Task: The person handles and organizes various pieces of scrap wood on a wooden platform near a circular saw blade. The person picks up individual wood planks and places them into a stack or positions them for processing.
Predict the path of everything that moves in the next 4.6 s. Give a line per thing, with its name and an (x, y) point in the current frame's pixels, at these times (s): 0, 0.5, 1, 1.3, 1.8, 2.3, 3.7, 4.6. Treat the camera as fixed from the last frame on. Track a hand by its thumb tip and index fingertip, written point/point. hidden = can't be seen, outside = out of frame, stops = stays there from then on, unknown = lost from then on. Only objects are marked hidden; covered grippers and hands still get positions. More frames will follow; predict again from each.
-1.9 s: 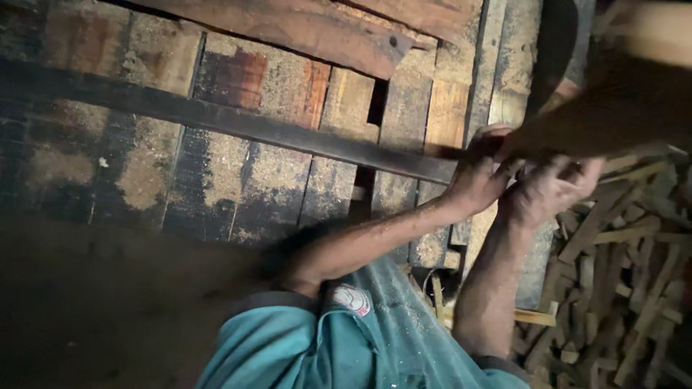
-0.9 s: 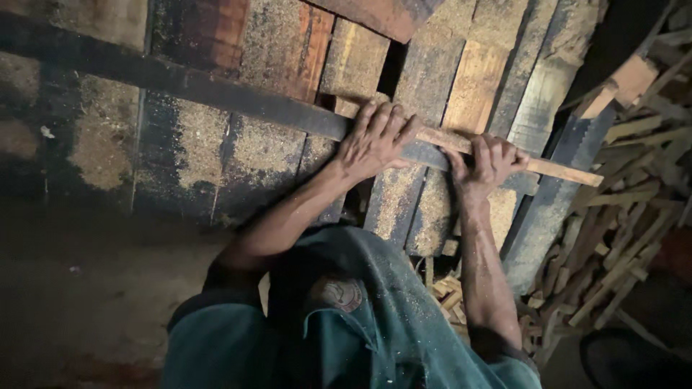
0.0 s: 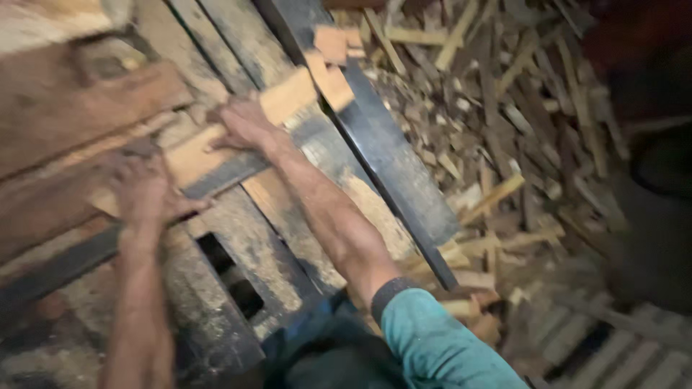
short tan wood plank: (208, 146) (283, 127) hidden hidden hidden hidden hidden hidden
reddish plank with dark knot: (59, 205) (59, 205) (59, 205) outside (199, 215) (356, 244) (309, 180) (211, 208)
sliding wooden saw table: (97, 276) (99, 245) (99, 245) (124, 236) (107, 230) stops
left hand: (212, 206)/(154, 147) (233, 186)/(216, 181) (73, 89)/(61, 67) (52, 190)/(19, 131) (221, 205)/(200, 165) (286, 253)/(268, 210) (304, 195)/(276, 173) (209, 243)/(175, 209)
right hand: (213, 152)/(212, 121) (258, 154)/(260, 133) (282, 200)/(287, 188) (215, 200)/(219, 184) (206, 184)/(205, 155) (314, 223)/(328, 200) (340, 203)/(321, 160) (249, 202)/(259, 182)

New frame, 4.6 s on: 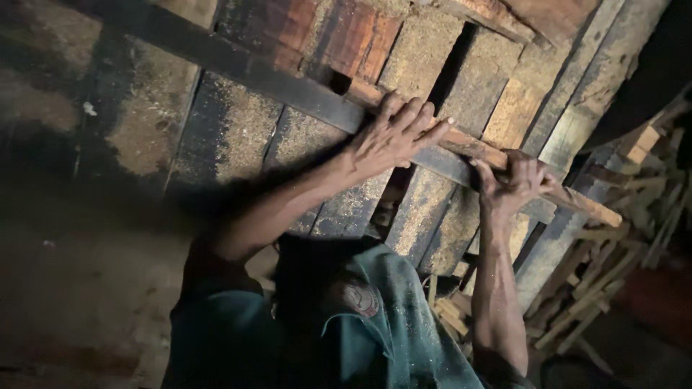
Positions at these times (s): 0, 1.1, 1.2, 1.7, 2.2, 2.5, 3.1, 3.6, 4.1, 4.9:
reddish plank with dark knot: (481, 151) (470, 109) (469, 103) (566, 153) hidden hidden hidden hidden hidden hidden
long reddish-brown plank: (551, 16) (551, 16) (551, 16) (551, 16) outside outside (445, 178) (462, 197) (460, 177) (432, 158)
sliding wooden saw table: (308, 59) (329, 123) (325, 119) (350, 82) (350, 82) (362, 101) (353, 116) (353, 116) (333, 82) (280, 71)
left hand: (411, 158)/(445, 118) (403, 140)/(455, 58) (408, 143)/(467, 54) (414, 118)/(439, 52) outside outside (423, 159)/(413, 144) (387, 188)/(435, 147) (388, 165)/(428, 124) (421, 158)/(425, 137)
right hand: (474, 159)/(505, 154) (499, 125)/(537, 103) (506, 122)/(540, 100) (538, 138)/(580, 133) (636, 126)/(657, 130) (438, 169)/(449, 163) (458, 194)/(490, 181) (474, 220)/(507, 208) (435, 167)/(463, 158) (447, 163)/(469, 152)

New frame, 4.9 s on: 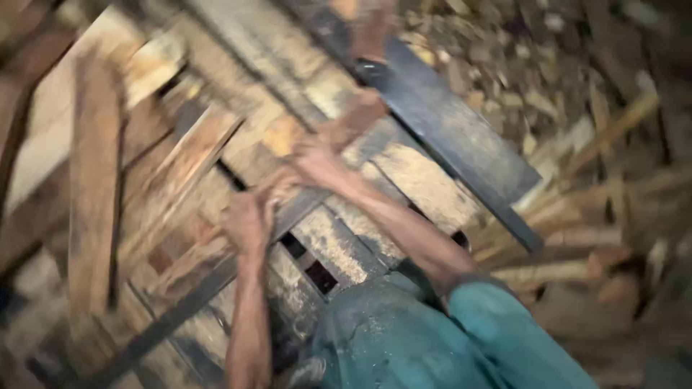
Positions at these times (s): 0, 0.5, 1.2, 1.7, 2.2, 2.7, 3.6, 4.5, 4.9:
long reddish-brown plank: (270, 194) (260, 143) (245, 185) (278, 184) (270, 187) (270, 186) (253, 196) (248, 214) (260, 233)
sliding wooden saw table: (205, 270) (190, 242) (190, 242) (189, 265) (132, 280) (132, 280) (154, 278) (115, 323) (115, 323)
left hand: (276, 200)/(258, 193) (246, 167)/(219, 157) (281, 191)/(246, 162) (300, 221)/(263, 182) (276, 215)/(243, 188) (293, 216)/(250, 183) (280, 184)/(268, 175) (262, 257)/(229, 239) (252, 273)/(213, 251)
right hand: (290, 180)/(285, 160) (298, 170)/(303, 152) (282, 202)/(281, 179) (293, 181)/(296, 156) (286, 187)/(278, 160) (274, 203)/(269, 174) (267, 192)/(259, 170) (254, 219)/(252, 197) (274, 235)/(267, 216)

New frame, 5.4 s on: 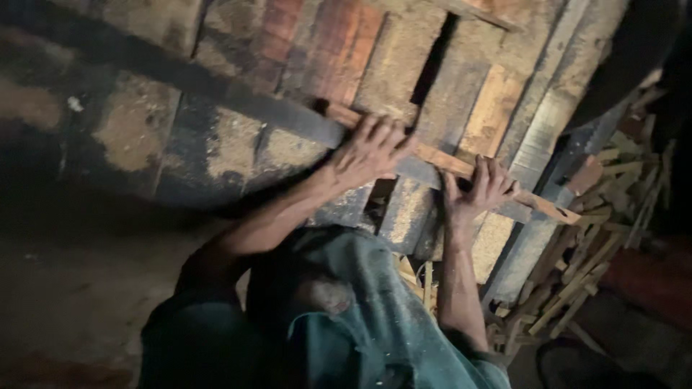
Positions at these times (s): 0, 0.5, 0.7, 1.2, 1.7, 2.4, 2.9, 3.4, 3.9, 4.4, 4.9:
long reddish-brown plank: (449, 162) (512, 65) (521, 38) outside hidden hidden hidden hidden hidden hidden hidden
brown bark-edged plank: hidden hidden outside outside outside outside (390, 30) outside (394, 15) (624, 176) (519, 153)
sliding wooden saw table: (314, 81) (343, 94) (333, 76) (335, 28) (335, 28) (335, 28) (335, 28) (338, 44) (325, 117) (315, 150) (315, 150)
left hand: (394, 162)/(411, 128) (418, 109)/(437, 21) (424, 87)/outside outside outside (482, 160)/(499, 135) (450, 168)/(497, 123) (475, 146)/(532, 89) (463, 159)/(477, 128) (580, 269)/(575, 242) (455, 229)/(474, 209)
right hand: (441, 165)/(478, 155) (518, 89)/(566, 64) (532, 65)/(573, 38) outside (610, 105)/(659, 98) (569, 157)/(629, 130) (511, 164)/(549, 153) (547, 146)/(589, 129) (503, 173)/(539, 151) (655, 360)/(682, 298) (487, 209)/(522, 199)

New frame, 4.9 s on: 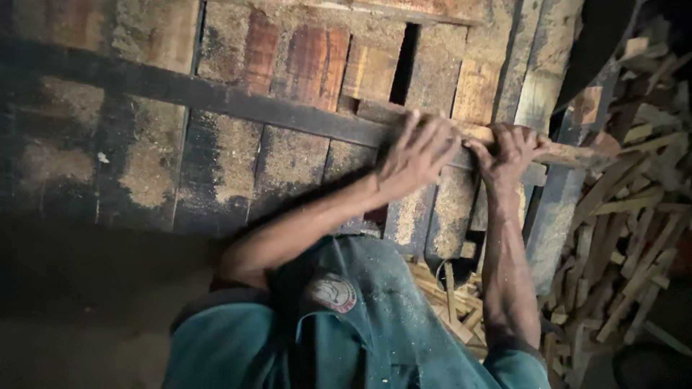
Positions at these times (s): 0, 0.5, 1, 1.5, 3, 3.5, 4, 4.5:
brown bark-edged plank: (481, 135) (464, 130) (467, 130) (443, 78) hidden hidden hidden hidden
pale cream wood plank: hidden hidden hidden hidden outside (439, 102) (418, 104) (438, 71)
sliding wooden saw table: (287, 86) (287, 86) (291, 78) (313, 108) (336, 30) (360, 60) (360, 60) (323, 37)
left hand: (437, 168)/(451, 136) (415, 161)/(427, 115) (410, 162)/(420, 122) (406, 122)/(406, 63) outside (457, 101)/(451, 95) (424, 144)/(449, 89) (429, 121)/(467, 59)
right hand: (463, 142)/(491, 126) (446, 139)/(474, 129) (447, 145)/(464, 141) (447, 89)/(465, 68) (390, 101)/(396, 91) (459, 105)/(486, 93) (471, 124)/(494, 110) (485, 98)/(507, 83)

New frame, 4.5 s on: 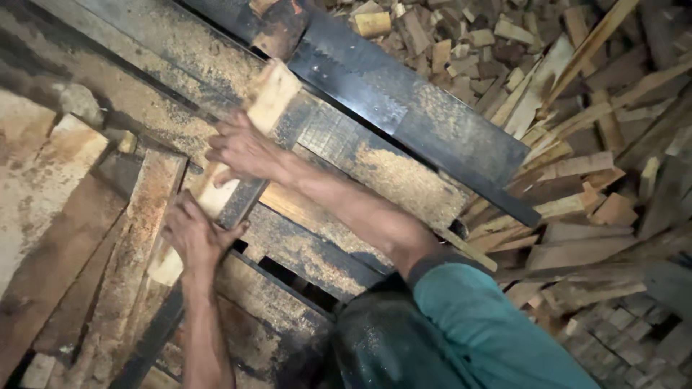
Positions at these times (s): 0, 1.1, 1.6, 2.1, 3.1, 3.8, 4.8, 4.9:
pale cream wood plank: (224, 173) (116, 258) (203, 251) (209, 249) (192, 219) hidden hidden hidden
tapered light wood slat: (143, 286) (143, 286) (143, 286) (143, 286) (143, 286) (125, 289) (219, 249) (241, 245)
sliding wooden saw table: (162, 308) (217, 319) (217, 319) (217, 319) (188, 331) (178, 368) stops
left hand: (244, 231)/(185, 195) (228, 253)/(218, 242) (240, 276)/(183, 277) (250, 272)/(195, 274) (201, 264)/(173, 264) (80, 258)/(47, 251) (224, 282)/(186, 279) (258, 278)/(208, 272)
right hand: (218, 189)/(209, 157) (133, 296)/(130, 262) (208, 267)/(196, 248) (204, 276)/(190, 258) (187, 233)/(175, 210) (161, 320)/(157, 310) (209, 277)/(183, 261) (232, 268)/(206, 251)

